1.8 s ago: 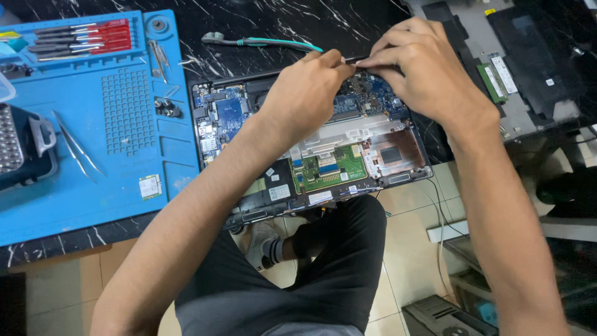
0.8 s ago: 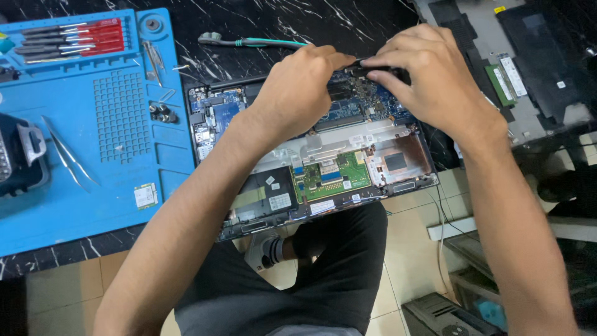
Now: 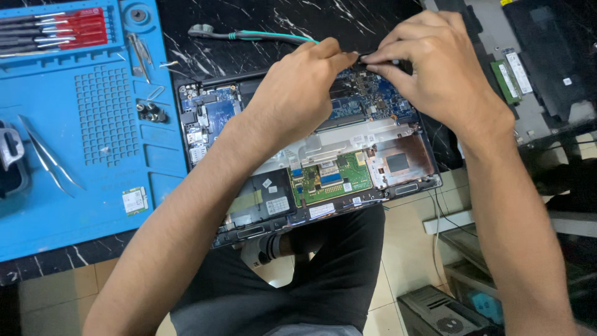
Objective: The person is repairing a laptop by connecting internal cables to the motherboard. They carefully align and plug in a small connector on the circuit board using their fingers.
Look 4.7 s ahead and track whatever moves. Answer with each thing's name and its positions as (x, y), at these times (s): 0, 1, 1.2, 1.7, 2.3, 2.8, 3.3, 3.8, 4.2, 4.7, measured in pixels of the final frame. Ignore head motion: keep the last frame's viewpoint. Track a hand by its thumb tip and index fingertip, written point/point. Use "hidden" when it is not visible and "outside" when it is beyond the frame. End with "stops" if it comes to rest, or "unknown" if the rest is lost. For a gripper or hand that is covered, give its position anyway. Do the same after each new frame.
left hand: (311, 85)/(351, 51) (331, 87)/(355, 61) (318, 84)/(354, 65) (304, 76)/(346, 45) (316, 83)/(355, 65) (334, 87)/(348, 70) (316, 76)/(350, 44) (313, 76)/(348, 48) (310, 78)/(348, 48) (315, 83)/(350, 57)
right hand: (370, 71)/(367, 58) (394, 64)/(371, 62) (380, 76)/(370, 65) (378, 70)/(369, 61) (377, 67)/(369, 62) (384, 71)/(370, 62) (374, 67)/(370, 55) (373, 56)/(370, 51) stops

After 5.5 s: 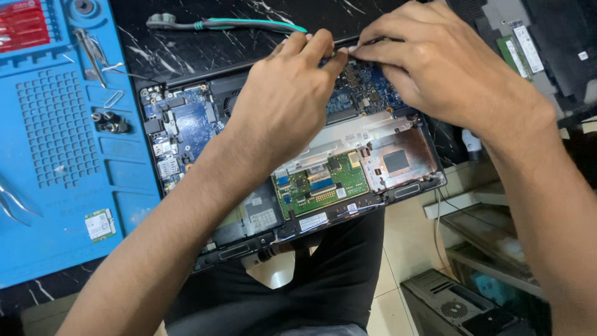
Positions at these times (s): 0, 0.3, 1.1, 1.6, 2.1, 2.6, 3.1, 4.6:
black cable with small white connector: (349, 51) (351, 50) (348, 48) (349, 49) (349, 50) (347, 51) (346, 42) (377, 52)
left hand: (316, 80)/(339, 50) (314, 83)/(340, 52) (294, 70)/(336, 28) (298, 70)/(336, 30) (319, 78)/(336, 57) (327, 80)/(335, 57) (303, 74)/(335, 50) (339, 93)/(364, 49)
right hand: (381, 58)/(358, 48) (378, 64)/(360, 50) (360, 50)/(355, 43) (358, 50)/(354, 38) (371, 69)/(360, 57) (374, 72)/(355, 50) (376, 65)/(352, 37) (381, 56)/(383, 45)

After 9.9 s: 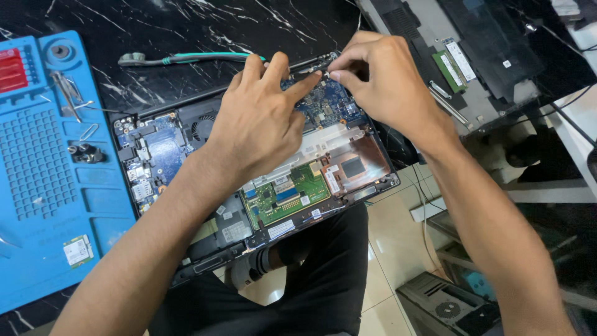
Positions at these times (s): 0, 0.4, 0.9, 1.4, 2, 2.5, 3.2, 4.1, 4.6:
black cable with small white connector: (326, 75) (323, 75) (321, 75) (321, 80) (318, 81) (284, 127) hidden hidden hidden
thin speaker wires with white plug: hidden hidden hidden hidden hidden hidden (118, 259) (135, 248) (136, 241)
left hand: (296, 109)/(315, 71) (302, 105)/(314, 74) (299, 106)/(313, 74) (302, 108)/(314, 74) (302, 105)/(313, 74) (125, 217)/(137, 167) (111, 269)/(114, 256) (120, 257)/(119, 255) (125, 255)/(120, 252)
right hand: (329, 73)/(329, 73) (327, 73)/(327, 75) (330, 74)/(327, 75) (331, 77)/(329, 73) (329, 77)/(328, 74) (246, 214)/(240, 192) (154, 243)/(148, 236) (152, 230)/(148, 229) (153, 233)/(151, 231)

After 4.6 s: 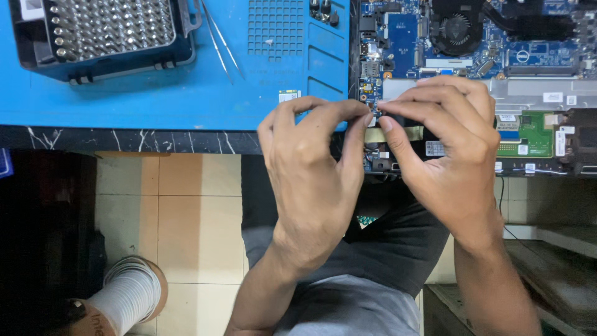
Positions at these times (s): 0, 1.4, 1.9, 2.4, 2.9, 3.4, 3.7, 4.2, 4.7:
thin speaker wires with white plug: (373, 110) (342, 123) (354, 115) (364, 108) (369, 105) (368, 104) (364, 106) (366, 105) (369, 122)
left hand: (365, 118)/(365, 112) (343, 123)/(346, 105) (355, 124)/(354, 97) (355, 119)/(363, 100) (354, 112)/(361, 103) (361, 109)/(354, 92) (358, 117)/(356, 94) (364, 125)/(361, 95) (357, 125)/(365, 121)
right hand: (382, 110)/(383, 107) (381, 105)/(381, 102) (380, 107)/(381, 102) (383, 105)/(381, 101) (385, 106)/(382, 102) (384, 110)/(381, 101) (385, 109)/(382, 100) (373, 119)/(376, 103) (368, 125)/(378, 108)

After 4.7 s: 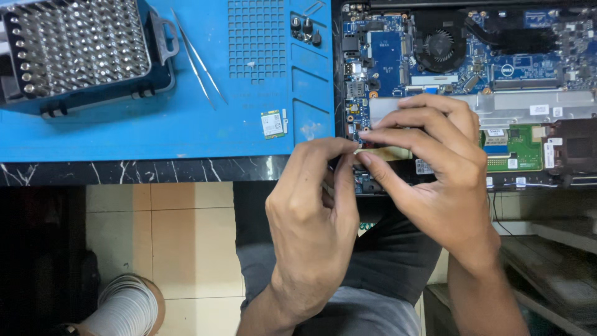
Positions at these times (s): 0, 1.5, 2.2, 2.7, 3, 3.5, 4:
thin speaker wires with white plug: (356, 151) (355, 134) (318, 155) (317, 161) (337, 160) (330, 150) (332, 145)
small ribbon cable with white tab: (363, 138) (359, 135) (353, 139) stops
left hand: (345, 154)/(352, 150) (346, 140)/(353, 123) (350, 152)/(349, 120) (347, 162)/(333, 126) (330, 151)/(338, 143) (316, 146)/(317, 142) (328, 151)/(332, 139)
right hand: (356, 150)/(365, 134) (359, 137)/(363, 131) (358, 138)/(361, 132) stops

